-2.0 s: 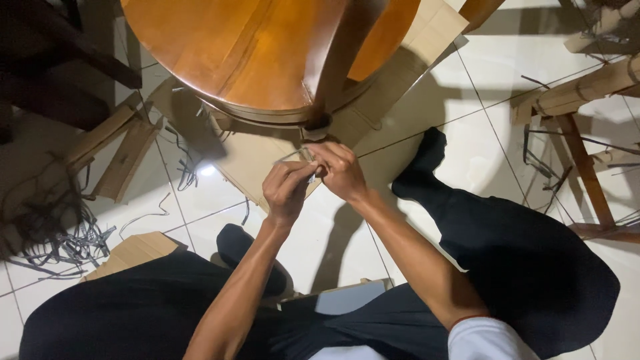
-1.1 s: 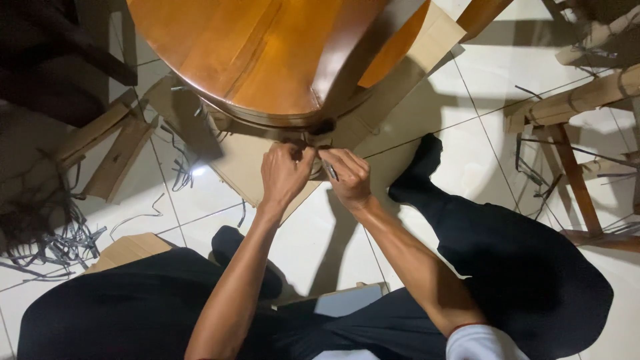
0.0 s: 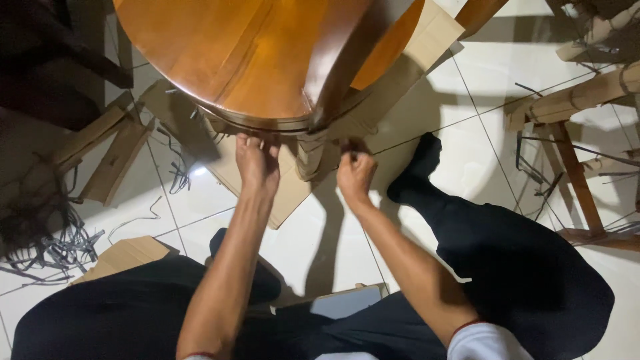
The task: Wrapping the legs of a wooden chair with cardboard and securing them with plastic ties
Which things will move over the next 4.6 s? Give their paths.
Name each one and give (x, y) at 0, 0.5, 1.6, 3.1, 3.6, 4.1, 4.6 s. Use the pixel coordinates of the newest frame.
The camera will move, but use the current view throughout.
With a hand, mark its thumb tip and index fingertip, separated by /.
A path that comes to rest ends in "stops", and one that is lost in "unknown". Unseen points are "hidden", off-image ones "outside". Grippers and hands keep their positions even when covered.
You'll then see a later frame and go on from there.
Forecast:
dark plastic tie: (308, 143) (311, 144) (313, 150) (316, 154) (314, 151) stops
left hand: (261, 131)/(255, 126) (288, 150)/(295, 146) (311, 156)/(309, 146) (310, 155)/(311, 151) (308, 158)/(308, 153) (306, 153)/(305, 147) (299, 149)/(302, 149)
right hand: (346, 151)/(339, 159) (325, 148)/(325, 152) (320, 155)/(320, 160) (321, 152)/(318, 154) (318, 152)/(319, 150) (320, 152)/(324, 150) (329, 155)/(330, 155)

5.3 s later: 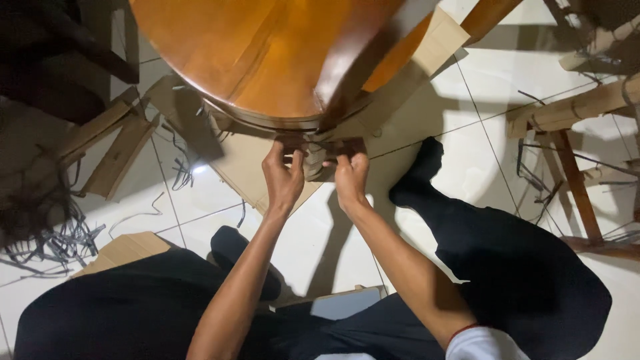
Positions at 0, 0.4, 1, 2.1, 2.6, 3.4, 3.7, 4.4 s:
dark plastic tie: (315, 147) (339, 142) stops
thin grey plastic tie: (181, 177) (181, 177) (181, 177) (156, 164) (201, 207) (206, 193) stops
dark plastic tie: (181, 151) (181, 151) (181, 151) (181, 151) (181, 151) (181, 151) (181, 151) (308, 205)
left hand: (297, 152)/(300, 147) (254, 163)/(247, 154) (187, 178)/(172, 174) (158, 164)/(157, 163) (180, 196)/(182, 188) (140, 208)/(112, 221) (209, 188)/(197, 182) (304, 226)/(305, 209)
right hand: (343, 154)/(338, 155) (297, 182)/(294, 183) (275, 193)/(272, 192) (278, 195)/(275, 194) (251, 197)/(244, 159) (245, 221)/(231, 212) (255, 215)/(244, 207) (312, 182)/(305, 184)

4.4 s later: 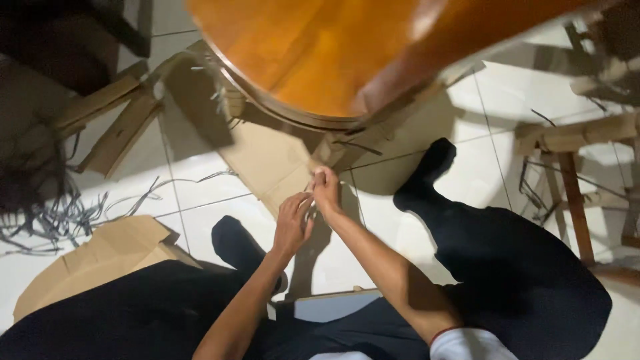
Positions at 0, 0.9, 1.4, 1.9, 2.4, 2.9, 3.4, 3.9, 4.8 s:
dark plastic tie: (311, 195) (341, 138) (344, 140) (350, 145) (345, 145) (351, 145) (344, 148) (338, 148) (347, 161)
left hand: (307, 216)/(310, 199) (339, 147)/(330, 134) (347, 151)/(335, 135) (343, 149)/(336, 135) (342, 149)/(335, 139) (354, 150)/(342, 147) (351, 154)/(344, 147) (315, 144)/(324, 142) (331, 157)/(333, 161)
right hand: (317, 172)/(309, 173) (353, 134)/(354, 123) (351, 132)/(354, 117) (343, 146)/(351, 125) (335, 150)/(340, 135) (364, 159)/(360, 159) (333, 155)/(344, 142) (334, 143)/(346, 149) (353, 168)/(349, 166)

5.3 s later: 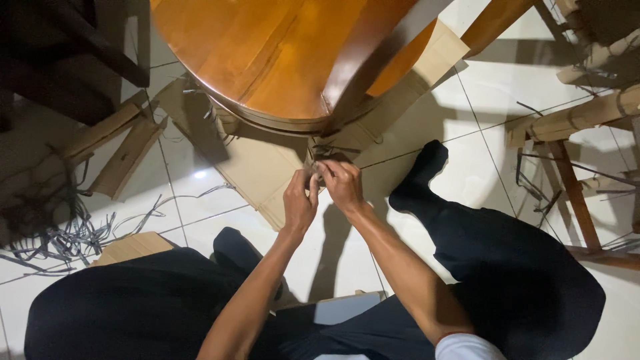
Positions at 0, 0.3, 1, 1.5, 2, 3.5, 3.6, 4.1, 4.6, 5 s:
left hand: (316, 176)/(315, 180) (313, 176)/(314, 180) (310, 170)/(300, 169) (310, 166)/(314, 170) (289, 153)/(290, 153) (311, 169)/(311, 169) stops
right hand: (321, 164)/(319, 166) (317, 172)/(311, 168) (324, 173)/(311, 168) (320, 174)/(312, 170) (334, 167)/(326, 177) (316, 169)/(313, 174) (319, 167)/(316, 173) (320, 166)/(321, 179) (322, 168)/(329, 179) (319, 168)/(326, 178)

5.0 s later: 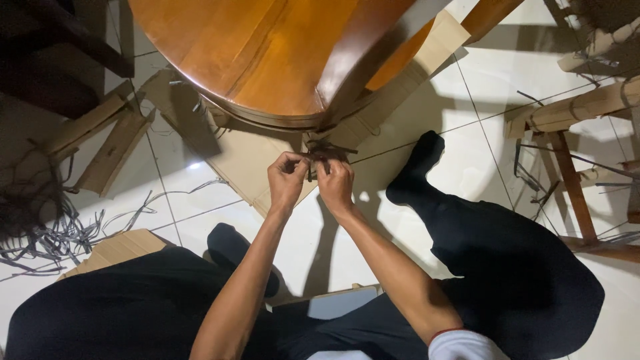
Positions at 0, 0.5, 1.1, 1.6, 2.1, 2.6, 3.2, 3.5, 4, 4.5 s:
dark plastic tie: (311, 163) (311, 161) (311, 159) (313, 157) (311, 156) (312, 153) (322, 150) stops
dark plastic tie: hidden hidden hidden hidden hidden hidden hidden hidden (98, 234) (91, 219)
left hand: (307, 164)/(307, 162) (310, 162)/(310, 160) (302, 158)/(305, 157) (305, 158)/(305, 158) (297, 156)/(300, 158) (294, 155)/(295, 154) (208, 186)/(195, 182) (143, 213)/(122, 214) (125, 219)/(109, 224) (97, 215)/(98, 218)
right hand: (318, 164)/(325, 174) (317, 163)/(321, 170) (316, 161)/(319, 169) (319, 160)/(319, 174) (327, 163)/(327, 176) (334, 164)/(333, 176) (250, 200)/(247, 201) (206, 214)/(205, 218) (210, 220)/(209, 225) (226, 213)/(226, 216)

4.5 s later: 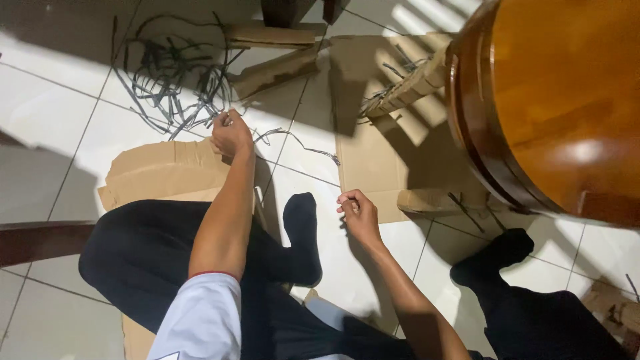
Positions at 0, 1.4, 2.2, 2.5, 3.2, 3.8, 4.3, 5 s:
dark plastic tie: (224, 110) (397, 261) (450, 232) (451, 229) (439, 234) (445, 232) (435, 229) (438, 220)
left hand: (233, 111)/(228, 113) (398, 212)/(404, 194) (451, 227)/(450, 201) (434, 221)/(429, 224) (440, 218)/(436, 212) (446, 228)/(438, 214) (418, 217)/(417, 216) (425, 199)/(427, 204)
right hand: (345, 200)/(341, 201) (432, 259)/(425, 259) (448, 213)/(445, 215) (459, 218)/(457, 217) (433, 229)/(444, 227) (459, 223)/(450, 227) (431, 220)/(440, 221) (444, 215)/(453, 216)

